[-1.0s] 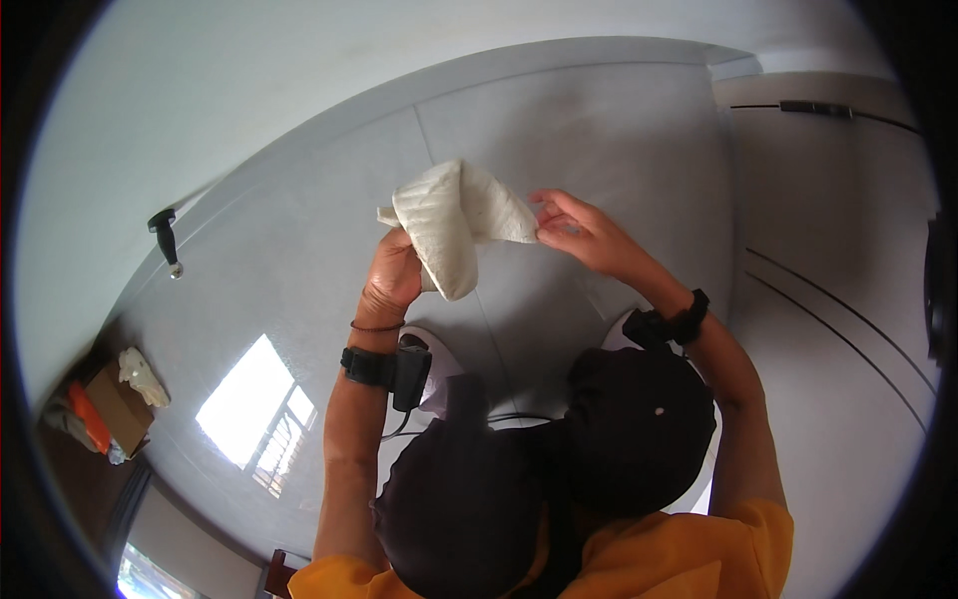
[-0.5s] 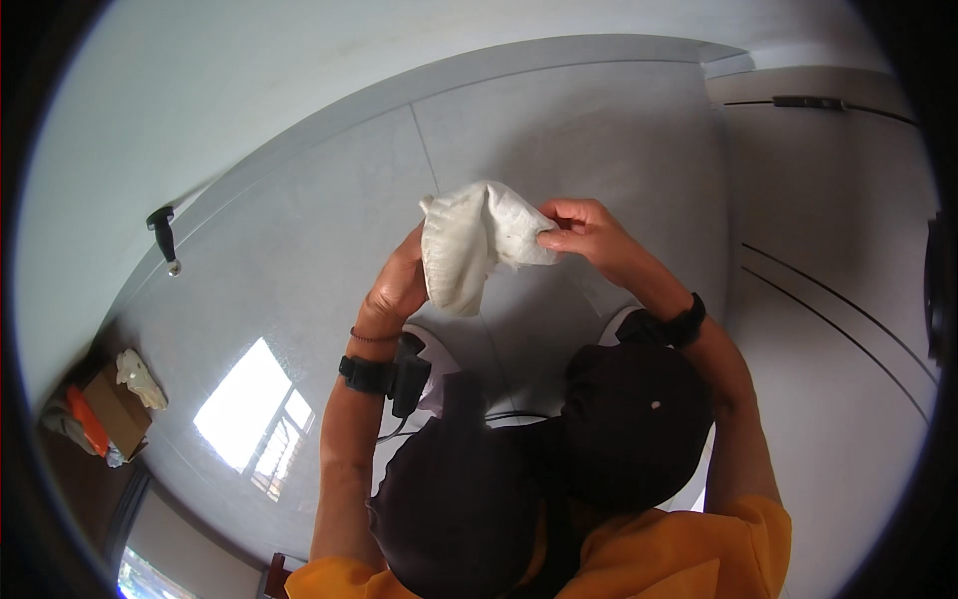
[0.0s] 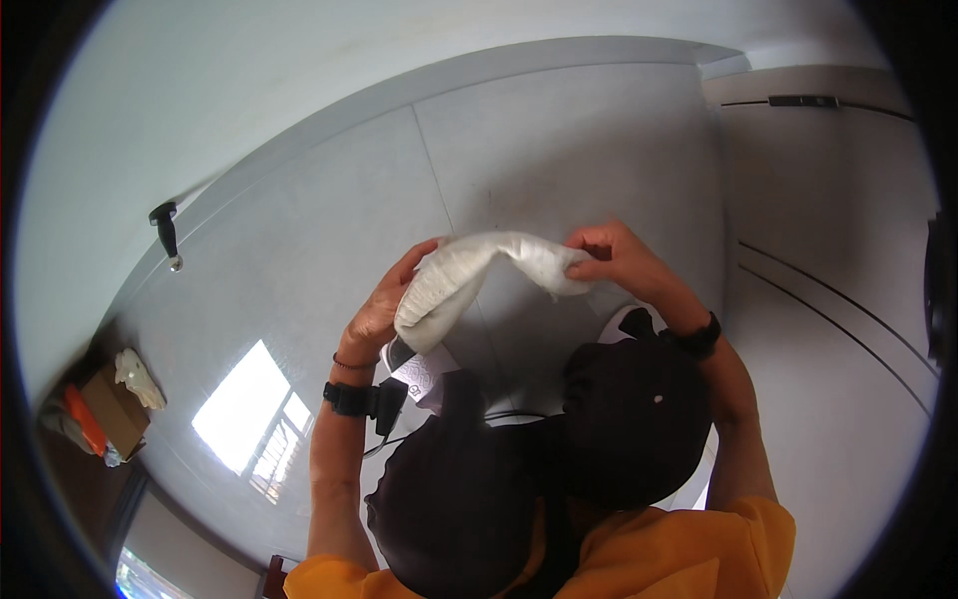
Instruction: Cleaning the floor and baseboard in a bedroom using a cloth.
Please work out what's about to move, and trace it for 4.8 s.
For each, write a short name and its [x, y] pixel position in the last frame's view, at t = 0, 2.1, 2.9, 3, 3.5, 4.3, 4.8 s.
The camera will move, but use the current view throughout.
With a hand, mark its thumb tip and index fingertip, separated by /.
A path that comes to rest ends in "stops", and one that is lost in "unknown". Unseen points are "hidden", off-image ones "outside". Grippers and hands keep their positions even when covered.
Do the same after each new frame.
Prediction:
off-white cleaning cloth: [486, 258] [488, 257] [453, 243] [452, 242] [473, 244] [557, 180] [458, 202]
left hand: [438, 284]/[447, 236] [428, 300]/[412, 244] [490, 261]/[432, 195] [488, 261]/[430, 197] [475, 264]/[437, 200] [403, 240]/[407, 219] [362, 243]/[363, 228]
right hand: [570, 273]/[560, 265] [559, 278]/[559, 226] [447, 251]/[439, 212] [445, 246]/[439, 217] [461, 255]/[449, 225] [576, 170]/[571, 144] [456, 251]/[441, 224]

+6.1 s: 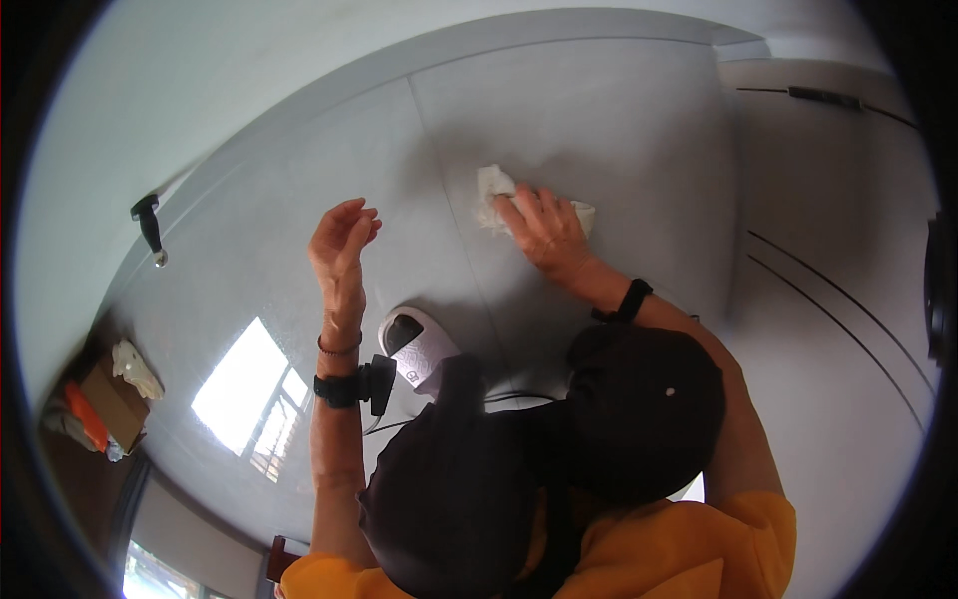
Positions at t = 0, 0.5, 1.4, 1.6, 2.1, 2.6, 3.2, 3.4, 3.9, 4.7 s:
off-white cleaning cloth: [527, 207] [610, 228] [536, 287] [539, 267] [702, 245] [594, 201] [523, 224] [561, 211] [579, 210] [385, 254]
left hand: [366, 217]/[364, 202] [382, 222]/[382, 206] [495, 266]/[487, 257] [506, 258]/[496, 248] [528, 225]/[542, 186] [378, 207]/[386, 191] [350, 249]/[359, 234] [380, 257]/[388, 242] [494, 259]/[495, 248] [255, 293]/[263, 294]
right hand: [521, 213]/[509, 197] [612, 215]/[603, 203] [579, 251]/[536, 272] [587, 241]/[533, 255] [693, 276]/[696, 252] [602, 246]/[619, 197] [535, 253]/[511, 225] [575, 231]/[551, 205] [588, 231]/[573, 203] [422, 252]/[393, 248]

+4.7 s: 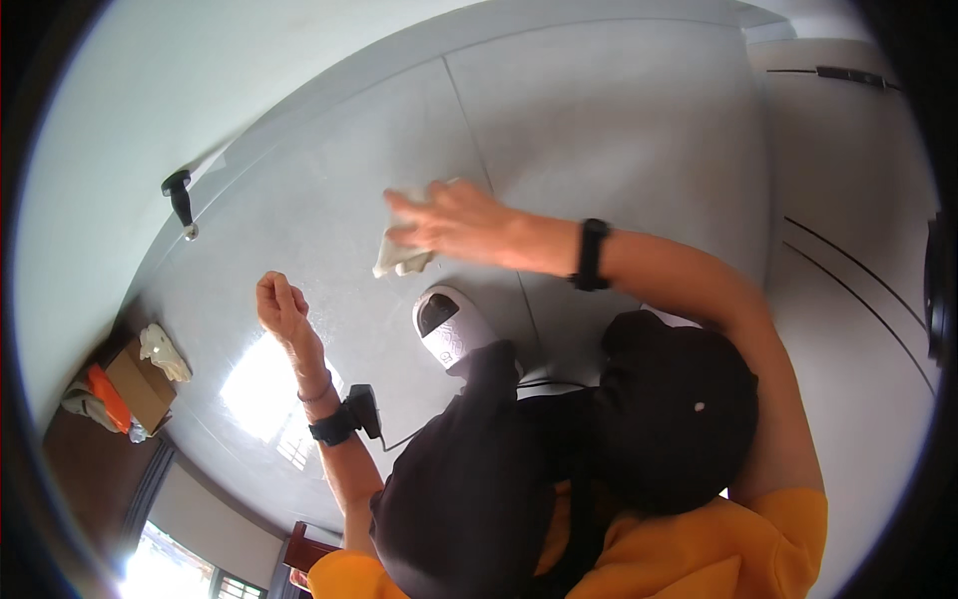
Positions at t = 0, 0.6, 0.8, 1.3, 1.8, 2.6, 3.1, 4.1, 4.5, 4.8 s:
off-white cleaning cloth: [412, 235] [618, 236] [655, 186] [689, 126] [665, 159] [675, 228] [768, 243] [653, 211] [557, 227] [686, 369]
left hand: [280, 275]/[288, 276] [305, 228]/[314, 231] [309, 236]/[316, 235] [320, 233]/[328, 236] [330, 213]/[337, 215] [319, 208]/[326, 213] [337, 147]/[340, 151] [507, 113]/[497, 120] [471, 191]/[463, 199] [325, 363]/[325, 370]
right hand: [449, 233]/[420, 229] [637, 247]/[616, 241] [679, 191]/[665, 166] [711, 135]/[731, 100] [655, 192]/[661, 150] [674, 247]/[668, 247] [773, 256]/[769, 230] [649, 237]/[659, 209] [567, 235]/[569, 211] [704, 364]/[659, 310]

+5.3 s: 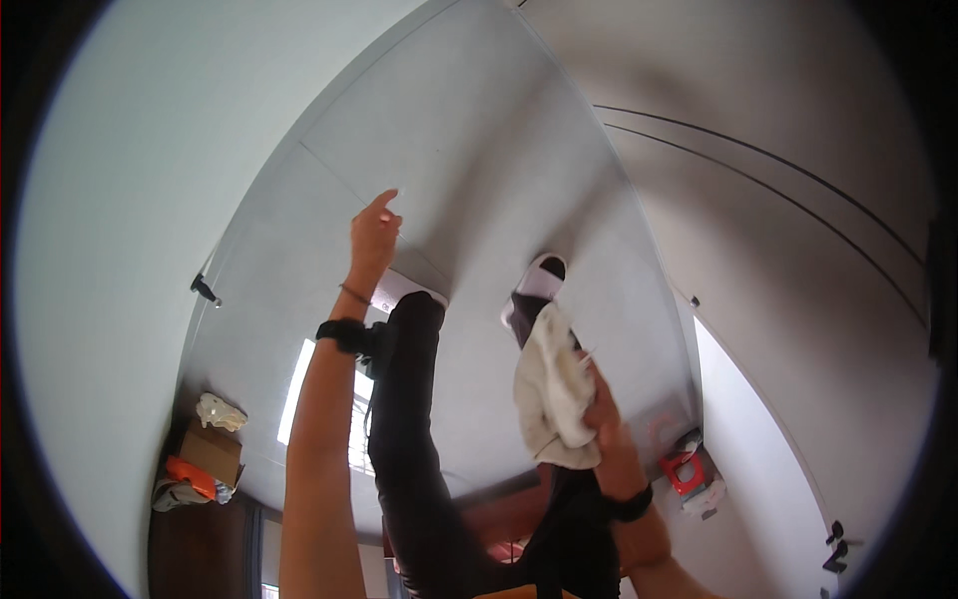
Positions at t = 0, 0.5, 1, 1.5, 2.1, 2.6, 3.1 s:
off-white cleaning cloth: [552, 389] [545, 379] [523, 391] [623, 410] [725, 463] [698, 501] [672, 511]
left hand: [397, 221]/[398, 198] [420, 193]/[427, 146] [452, 229]/[472, 203] [468, 378]/[482, 330] outside/[471, 577] outside/[429, 592] outside
right hand: [575, 417]/[568, 360] [548, 404]/[544, 362] [531, 409]/[521, 374] [632, 419]/[621, 386] [727, 473]/[743, 436] [699, 508]/[715, 480] [672, 515]/[685, 494]

